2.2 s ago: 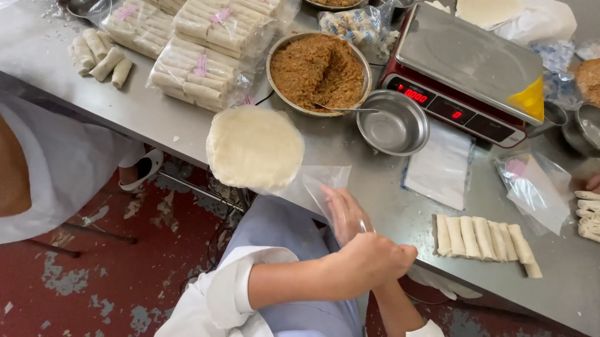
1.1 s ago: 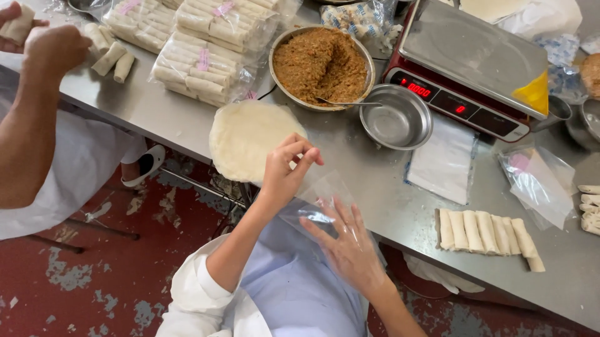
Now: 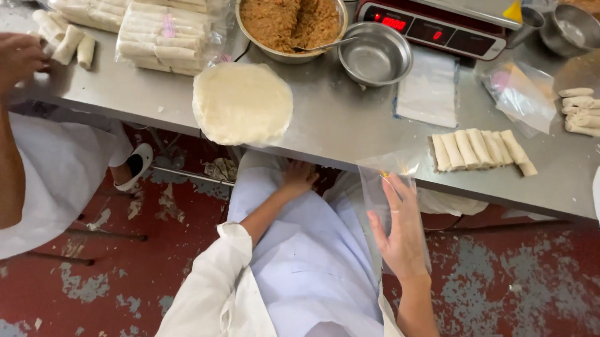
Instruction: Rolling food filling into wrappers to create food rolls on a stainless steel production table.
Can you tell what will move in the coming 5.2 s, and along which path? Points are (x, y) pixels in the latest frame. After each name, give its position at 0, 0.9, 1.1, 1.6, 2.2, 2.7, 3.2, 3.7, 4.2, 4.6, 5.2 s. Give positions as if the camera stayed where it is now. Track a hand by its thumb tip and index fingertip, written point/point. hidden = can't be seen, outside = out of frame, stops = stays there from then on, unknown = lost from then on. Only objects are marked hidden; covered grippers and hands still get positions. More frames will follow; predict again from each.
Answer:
clear plastic bag: (392, 206) (390, 220) (384, 216) (384, 203) (393, 192) (386, 131) (380, 155) (375, 142) (367, 121) (359, 119) (359, 119)
left hand: (323, 179)/(321, 171) (317, 208)/(311, 201) (325, 200)/(317, 198) (319, 214)/(320, 205) (333, 211)/(331, 226) (322, 201)/(335, 199) (389, 168)/(403, 139) (387, 150)/(397, 129) (377, 150)/(385, 110) (463, 158)/(463, 141) (440, 143)/(447, 148)
right hand: (371, 213)/(383, 184) (369, 219)/(379, 191) (364, 219)/(373, 189) (365, 204)/(370, 177) (374, 191)/(378, 167) (374, 146)/(372, 124) (348, 161)/(344, 150) (378, 160)/(370, 142) (468, 149)/(478, 136) (491, 146)/(493, 134) (511, 155)/(515, 148)

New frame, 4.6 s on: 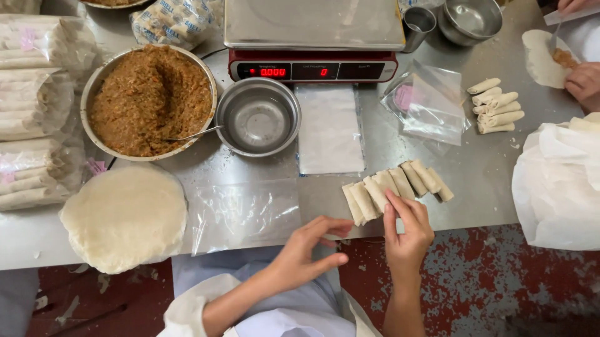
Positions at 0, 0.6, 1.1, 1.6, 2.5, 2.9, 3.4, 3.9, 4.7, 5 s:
spring roll: hidden (335, 229) (340, 234) (339, 235) (327, 232) (310, 226) stops
spring roll: hidden hidden (403, 183) (350, 226) (338, 225) (320, 222) (323, 227) (325, 226) (322, 225) (318, 220)
spring roll: (352, 204) (352, 204) (352, 204) (352, 204) (352, 204) (352, 204) (352, 204) (355, 198) (336, 214) (329, 210)
left hand: (346, 257)/(351, 222) (334, 221)/(346, 217) (341, 225)/(350, 223) (340, 233)/(334, 189) (322, 222)/(332, 206) (314, 213)/(322, 201) (323, 218)/(327, 207) (323, 216)/(325, 205) (328, 228)/(329, 199) (326, 222)/(327, 199)
right hand: (388, 206)/(388, 192) (410, 209)/(413, 200) (397, 196)/(395, 182) (356, 233)/(354, 219) (356, 238)/(360, 220) (359, 209)/(361, 190) (413, 185)/(414, 173) (350, 209)/(353, 188) (340, 225)/(337, 212) (333, 229)/(333, 208)

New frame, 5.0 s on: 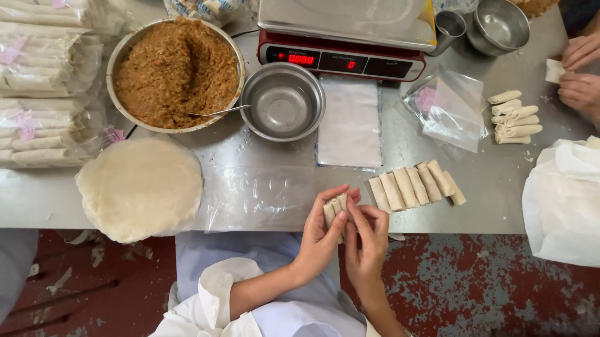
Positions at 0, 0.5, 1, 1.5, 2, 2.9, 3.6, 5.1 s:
clear plastic bag: (260, 198) (260, 198) (260, 198) (263, 212) (248, 215) (250, 215) (254, 196) (273, 198)
spring roll: (330, 217) (334, 223) (361, 220) (315, 212) (290, 212) (256, 214) (240, 209) (256, 216)
spring roll: (337, 210) (341, 215) (367, 213) (318, 205) hidden hidden (243, 199) (260, 206)
spring roll: (344, 203) (346, 207) (372, 206) (323, 200) hidden hidden (245, 190) (263, 196)
left hand: (345, 212)/(348, 190) (333, 212)/(339, 189) (333, 201)/(340, 175) (316, 200)/(313, 191) (319, 210)/(316, 205) (324, 211)/(323, 211) (243, 216)/(236, 172) (267, 217)/(256, 175)
right hand: (349, 221)/(351, 200) (336, 235)/(355, 200) (362, 221)/(373, 200) (313, 215)/(318, 192) (303, 226)/(317, 220) (275, 219)/(263, 206) (258, 222)/(248, 183) (381, 199)/(390, 185)

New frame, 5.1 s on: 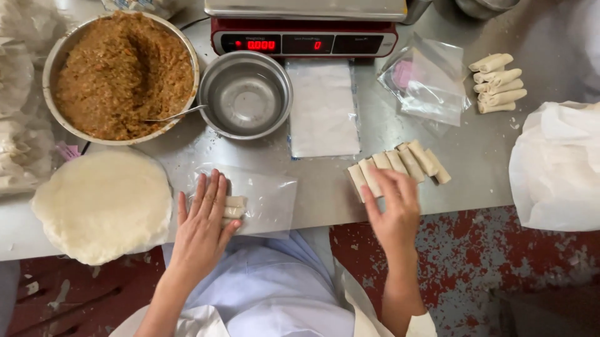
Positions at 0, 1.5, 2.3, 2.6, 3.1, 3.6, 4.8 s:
spring roll: (370, 178) (351, 210) (360, 219) (355, 218) (349, 217) (320, 215) (329, 227)
spring roll: hidden hidden (397, 171) (364, 208) (362, 212) (330, 209) (338, 221)
spring roll: hidden (378, 178) (378, 178) (378, 178) (378, 178) (378, 178) (351, 214)
left hand: (240, 221)/(223, 178) (354, 217)/(345, 191) (361, 216)/(359, 193) (359, 217)/(351, 199) (358, 220)/(345, 186) (319, 199)/(321, 185) (337, 215)/(340, 187)
right hand: (358, 188)/(366, 172) (365, 202)/(370, 199) (407, 174)/(404, 164) (379, 218)/(376, 208) (354, 223)/(366, 209) (368, 207)/(371, 191) (357, 221)/(358, 203)

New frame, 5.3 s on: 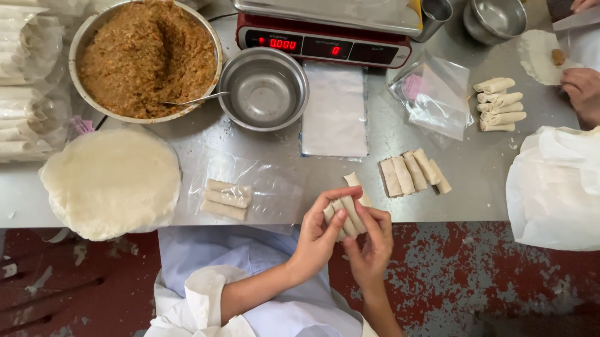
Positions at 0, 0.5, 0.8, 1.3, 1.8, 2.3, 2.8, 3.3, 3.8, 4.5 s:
spring roll: (335, 222) (334, 224) (315, 211) (302, 212) (313, 191) (301, 112) (286, 104) (303, 125) (320, 225) (280, 216)
spring roll: (344, 217) (343, 217) (326, 207) (307, 203) (320, 200) (303, 102) (288, 94) (303, 115) (322, 217) (284, 207)
spring roll: (354, 213) (349, 209) (335, 200) (310, 193) (327, 210) (304, 93) (290, 85) (304, 104) (324, 208) (285, 199)
left hand: (344, 209)/(356, 191) (328, 215)/(342, 192) (313, 187)/(330, 178) (276, 194)/(301, 171) (216, 225)/(252, 185) (171, 226)/(189, 219) (186, 237)/(198, 232) (205, 225)/(218, 220) (271, 197)/(295, 191) (280, 173)/(283, 171)
right hand: (345, 232)/(359, 203) (327, 222)/(355, 198) (306, 226)/(346, 193) (290, 215)/(313, 183) (332, 207)/(321, 182) (293, 119)/(301, 89) (286, 110)/(283, 88) (301, 132)/(297, 107) (315, 227)/(322, 204) (283, 222)/(281, 194)

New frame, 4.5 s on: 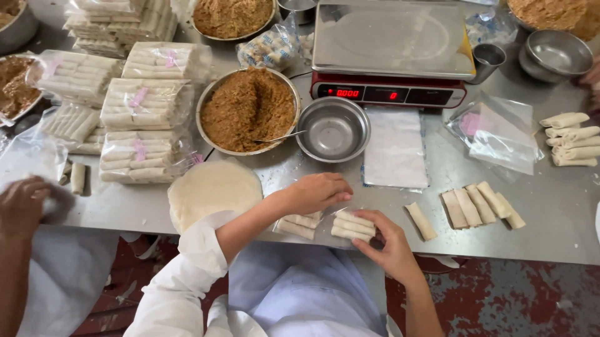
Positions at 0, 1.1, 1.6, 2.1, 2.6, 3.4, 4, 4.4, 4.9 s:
clear plastic bag: (314, 220) (318, 219) (316, 219) (316, 219) (313, 213) (311, 212) (325, 202) (394, 194) (302, 216)
spring roll: (296, 229) (296, 229) (296, 229) (296, 229) (298, 234) (300, 233) (323, 225) (410, 213) (291, 241)
spring roll: (301, 221) (301, 221) (301, 221) (301, 221) (301, 225) (302, 225) (323, 217) (404, 206) (293, 231)
spring roll: (309, 214) (309, 214) (309, 214) (309, 214) (302, 216) (302, 216) (319, 208) (395, 198) (292, 221)
spring roll: (351, 234) (333, 215) (323, 211) (313, 208) (302, 204) (297, 204) (308, 198) (375, 191) (283, 210)
spring roll: (353, 226) (339, 210) (328, 206) (317, 201) (304, 196) (299, 196) (305, 190) (368, 185) (282, 201)
spring roll: (355, 218) (344, 205) (333, 200) (321, 195) (308, 189) (302, 189) (303, 181) (361, 178) (281, 192)
left hand: (350, 196)/(350, 196) (351, 195)/(348, 198) (352, 197)/(350, 196) (350, 193)/(352, 192) (280, 211)/(281, 193) (283, 206)/(280, 181) (264, 210)/(265, 185) (254, 225)/(258, 201) (244, 210)/(247, 187)
right hand: (353, 240)/(351, 214) (331, 220)/(347, 205) (335, 219)/(340, 213) (347, 217)/(338, 200) (322, 231)/(317, 213) (332, 220)/(325, 196) (359, 203)/(332, 172) (422, 188)/(371, 155) (340, 210)/(333, 183)

